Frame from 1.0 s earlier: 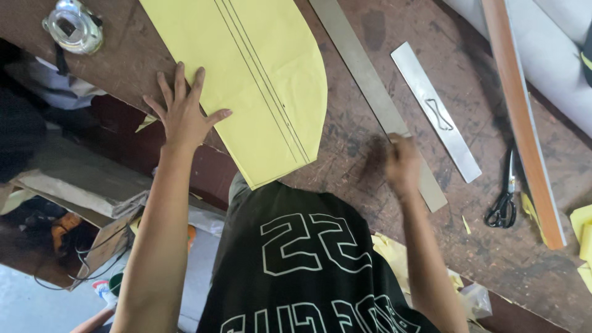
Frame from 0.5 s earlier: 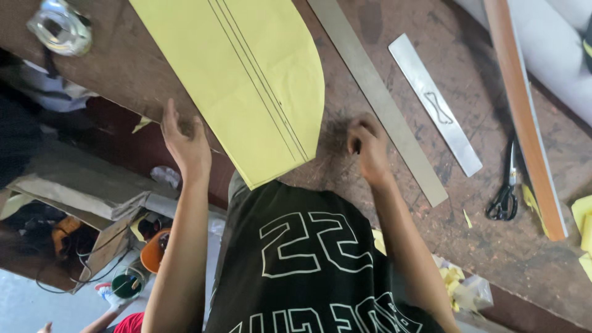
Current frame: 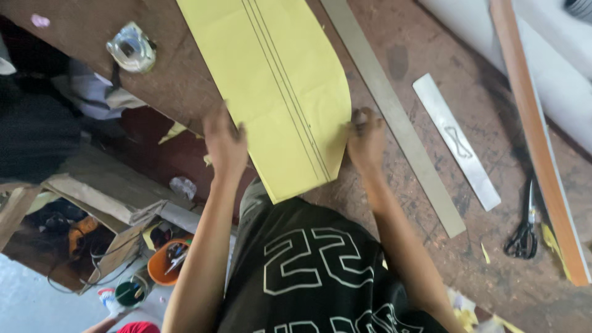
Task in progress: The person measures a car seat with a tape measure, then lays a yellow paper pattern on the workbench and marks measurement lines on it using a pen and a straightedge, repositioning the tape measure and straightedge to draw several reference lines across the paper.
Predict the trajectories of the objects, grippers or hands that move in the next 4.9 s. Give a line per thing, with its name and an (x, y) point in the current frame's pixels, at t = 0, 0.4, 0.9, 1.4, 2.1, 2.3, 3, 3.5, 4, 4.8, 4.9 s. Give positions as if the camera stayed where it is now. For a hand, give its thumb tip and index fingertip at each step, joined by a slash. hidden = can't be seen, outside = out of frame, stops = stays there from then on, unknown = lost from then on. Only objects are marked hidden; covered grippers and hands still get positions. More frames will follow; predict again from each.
yellow paper pattern: (270, 83) (284, 110) (279, 95) (279, 95) (279, 95) (271, 71) (359, 16) (365, 49) (315, 71) (307, 84) (305, 82)
short black pen: (356, 120) (461, 159) (475, 147) (491, 133) stops
left hand: (248, 122)/(227, 96) (297, 155)/(283, 122) (294, 153)/(278, 119) (290, 156)/(275, 121) (244, 116)/(212, 104) (246, 106)/(238, 101) (268, 71)/(294, 67) (230, 82)/(194, 53) (213, 87)/(188, 55) (231, 107)/(225, 76) (228, 99)/(219, 69)
right hand: (348, 120)/(361, 104) (449, 152)/(455, 147) (497, 117)/(495, 93) (345, 178)/(344, 157) (343, 135)/(368, 111) (333, 106)/(356, 94) (479, 67)/(473, 68) (449, 158)/(441, 155) (404, 155)/(422, 151) (360, 160)/(384, 142) (358, 165)/(379, 149)

